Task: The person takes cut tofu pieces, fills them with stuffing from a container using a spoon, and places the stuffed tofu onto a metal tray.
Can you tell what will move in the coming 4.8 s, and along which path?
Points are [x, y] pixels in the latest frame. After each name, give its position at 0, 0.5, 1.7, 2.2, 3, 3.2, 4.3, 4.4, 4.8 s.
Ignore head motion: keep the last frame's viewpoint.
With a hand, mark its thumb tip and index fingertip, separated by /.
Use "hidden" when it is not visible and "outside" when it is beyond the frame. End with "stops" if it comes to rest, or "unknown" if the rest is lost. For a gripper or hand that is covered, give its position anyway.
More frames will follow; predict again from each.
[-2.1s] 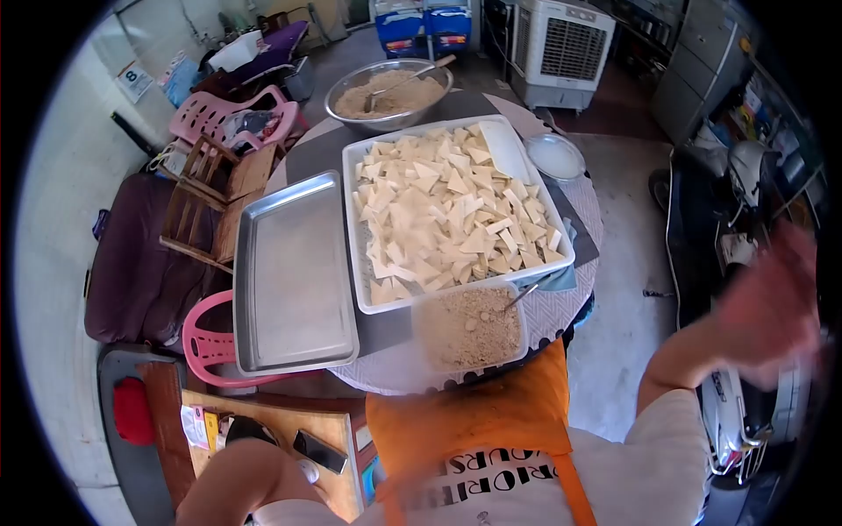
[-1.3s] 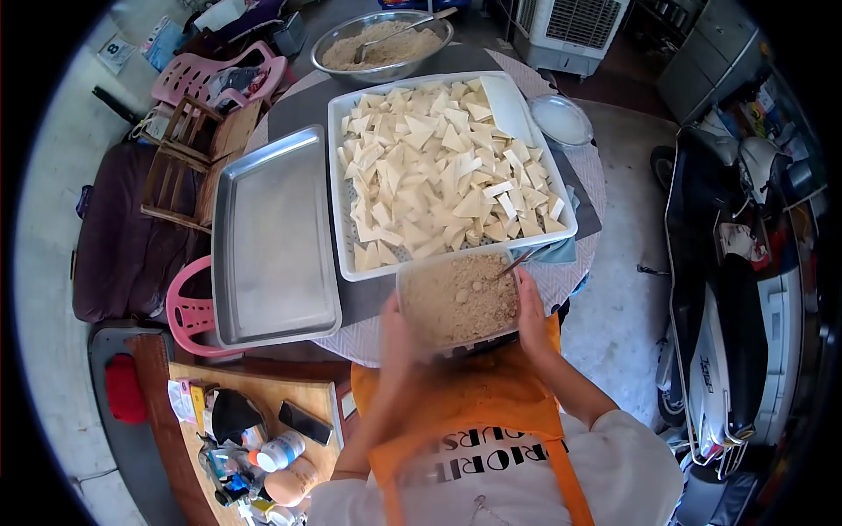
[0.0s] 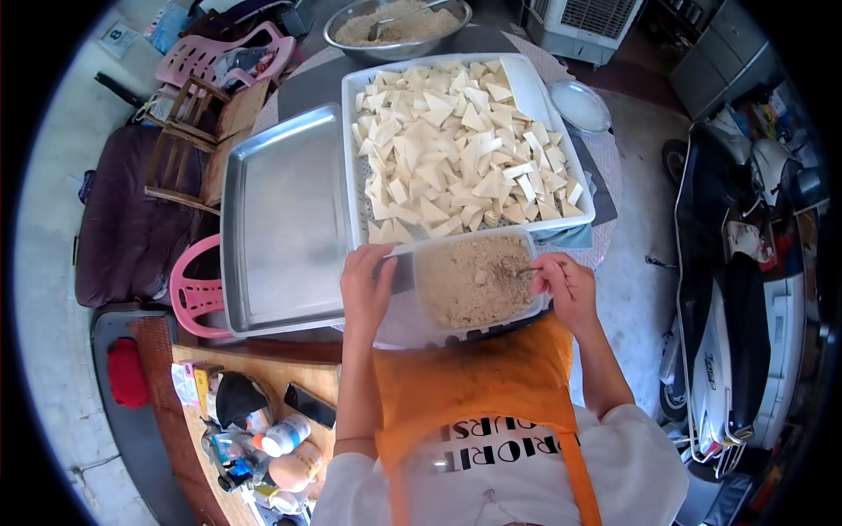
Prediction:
small metal spoon: [522, 270] [521, 264] [534, 254] [539, 249] [535, 250] [534, 253] [525, 275] [511, 275] [492, 284]
triangular tofu piece: hidden hidden [385, 250] [422, 261] [419, 265] [414, 260] [447, 266] [451, 266] [463, 262]
left hand: [389, 261]/[388, 247] [404, 195]/[392, 193] [404, 254]/[397, 230] [443, 264]/[437, 246] [439, 267]/[433, 249] [430, 264]/[426, 244] [452, 275]/[440, 235] [457, 275]/[443, 232] [462, 280]/[469, 240]
right hand: [544, 266]/[539, 271] [539, 277]/[537, 274] [549, 250]/[551, 252] [551, 240]/[555, 244] [551, 238]/[554, 241] [549, 248]/[552, 248] [546, 283]/[546, 284] [537, 291]/[536, 291] [512, 303]/[514, 298]

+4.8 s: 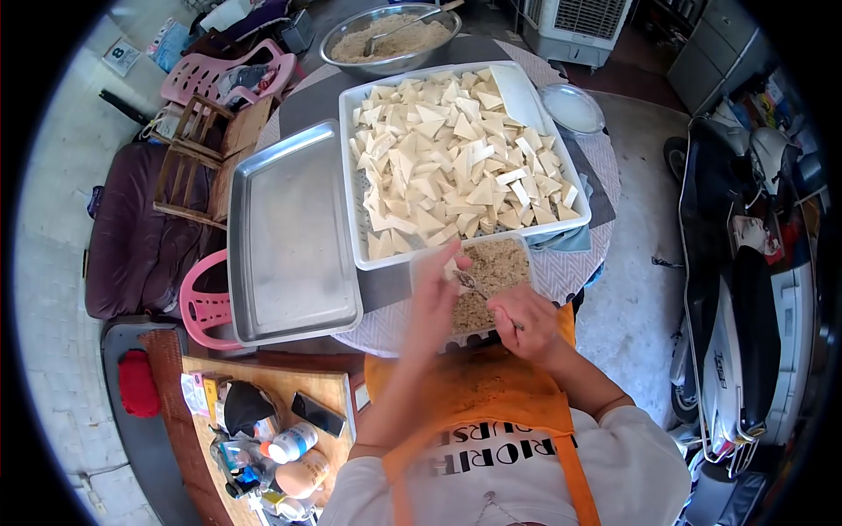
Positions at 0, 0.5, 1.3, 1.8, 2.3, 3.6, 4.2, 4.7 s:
small metal spoon: [476, 289] [475, 291] [511, 267] [485, 277] [530, 265] [509, 266] [511, 263] [518, 263]
triangular tofu piece: [451, 270] [458, 278] [457, 272] [461, 271] [457, 275] [456, 277] [468, 263] [451, 277]
left hand: [452, 287]/[456, 248] [453, 289]/[465, 258] [456, 283]/[466, 258] [456, 269]/[463, 255] [460, 266]/[466, 259] [439, 245]/[450, 280] [469, 265]/[469, 250] [451, 259]/[463, 267]
right hand: [497, 308]/[499, 302] [491, 304]/[488, 299] [542, 249]/[528, 259] [505, 273]/[507, 273] [570, 248]/[558, 251] [545, 258]/[533, 260] [540, 246]/[529, 255] [555, 245]/[544, 250]

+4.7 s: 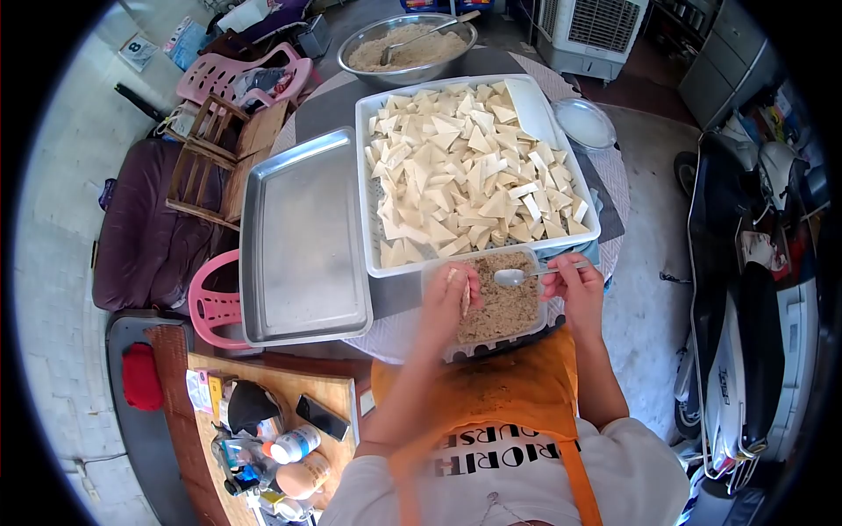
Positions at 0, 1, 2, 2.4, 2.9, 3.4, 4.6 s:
rectangular metal tray: [305, 239] [305, 239] [305, 239] [298, 235] [287, 216] [284, 216] [306, 215]
triangular tofu piece: [460, 288] [440, 281] [354, 312] hidden hidden hidden [353, 277]
left hand: [461, 270]/[472, 279] [434, 264]/[448, 291] [349, 301]/[354, 292] [351, 295]/[344, 282] [346, 262]/[343, 244] [348, 234]/[349, 231] [398, 228]/[391, 211]

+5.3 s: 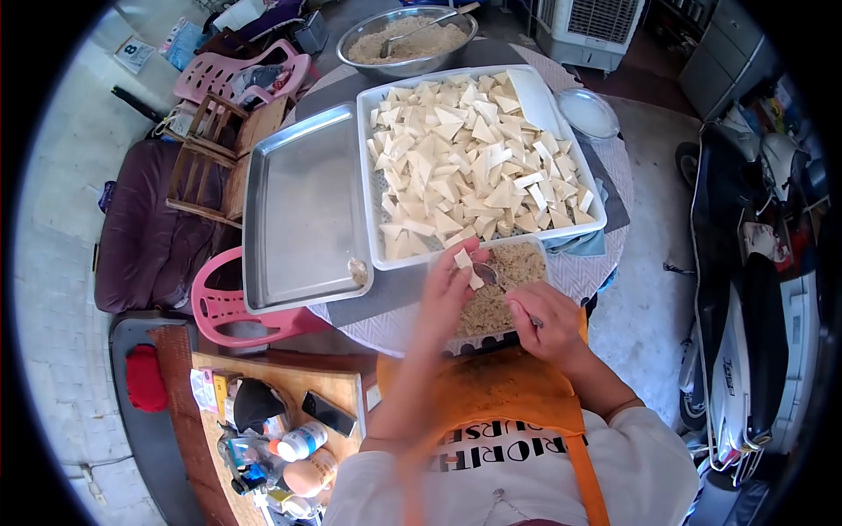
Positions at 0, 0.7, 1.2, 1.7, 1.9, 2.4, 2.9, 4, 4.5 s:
small metal spoon: [499, 283] [503, 277] [537, 265] [521, 288] [521, 274] [533, 267] [504, 273] [523, 273] [535, 259]
triangular tofu piece: [468, 268] [478, 272] [472, 272] [497, 273] [484, 271] stops
left hand: [469, 272]/[470, 242] [475, 276]/[479, 247] [468, 276]/[479, 257] [499, 273]/[504, 257] [481, 268]/[488, 258] [481, 270]/[489, 265] [448, 251]/[483, 255] [466, 249]/[479, 275] [493, 274]/[491, 253]
right hand: [515, 302]/[515, 295] [529, 290]/[526, 285] [559, 252]/[549, 259] [515, 282]/[516, 280] [539, 274]/[538, 272] [573, 252]/[561, 255] [534, 265]/[524, 266] [554, 260]/[543, 266] [571, 240]/[559, 249]

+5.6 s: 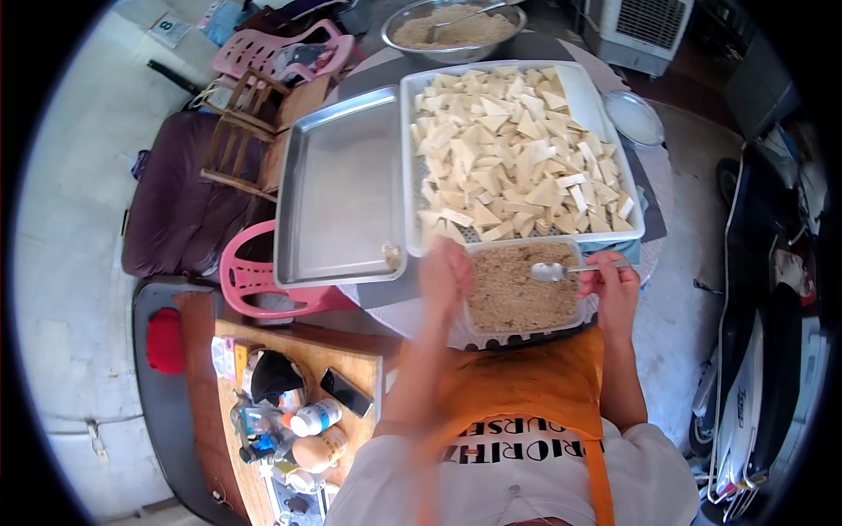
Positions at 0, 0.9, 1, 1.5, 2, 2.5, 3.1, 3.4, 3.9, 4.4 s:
small metal spoon: [564, 270] [566, 268] [567, 267] [583, 271] [546, 275] [530, 292] [565, 267] [567, 269] [559, 275] [560, 272]
triangular tofu piece: [454, 267] [378, 258] stops
triangular tofu piece: hidden hidden hidden hidden [498, 261] [516, 271] [493, 270] [513, 269] [513, 265] [496, 274]
left hand: [436, 241]/[463, 260] [374, 237]/[376, 235] [383, 227]/[379, 218] [453, 233]/[456, 217] [504, 261]/[508, 237] [518, 276]/[527, 249] [501, 266]/[506, 254] [519, 271]/[527, 256] [512, 261]/[520, 251] [504, 266]/[507, 261]
right hand: [605, 256]/[591, 259] [607, 253]/[593, 258] [607, 253]/[593, 258] [613, 266]/[603, 267] [567, 289]/[563, 286] [540, 311]/[540, 303] [575, 259]/[566, 266] [591, 260]/[582, 264] [575, 269]/[574, 271] [586, 260]/[576, 268]

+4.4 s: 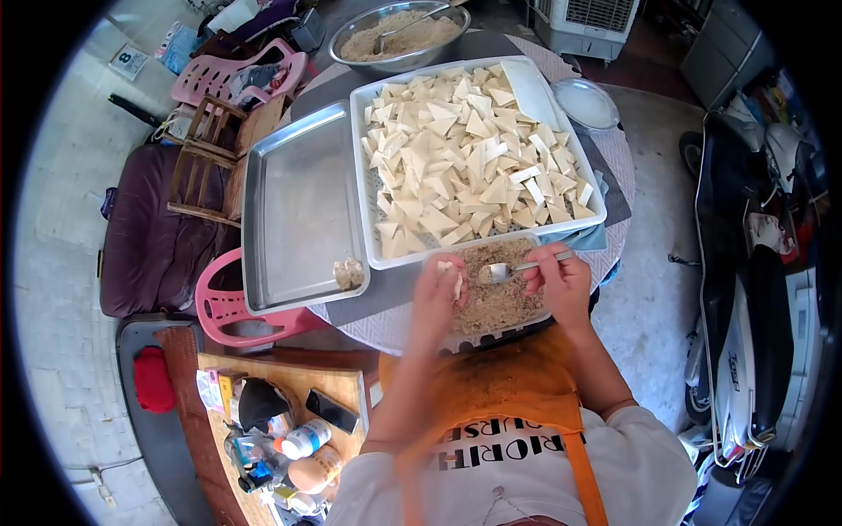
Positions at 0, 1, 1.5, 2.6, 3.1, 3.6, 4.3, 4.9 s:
small metal spoon: [516, 268] [482, 280] [508, 272] [524, 256] [528, 262] stops
triangular tofu piece: [451, 277] [457, 270] [457, 276] [470, 270] [467, 291] [464, 289] [326, 272] hidden
left hand: [458, 269]/[461, 264] [428, 256]/[466, 260] [426, 257]/[466, 261] [480, 272]/[480, 255] [454, 257]/[468, 286] [456, 259]/[469, 286] [321, 266]/[323, 258] [345, 236]/[348, 227]
right hand: [540, 253]/[531, 262] [517, 269]/[509, 271] [546, 262]/[535, 264] [562, 240]/[550, 247] [564, 245]/[552, 250] stops

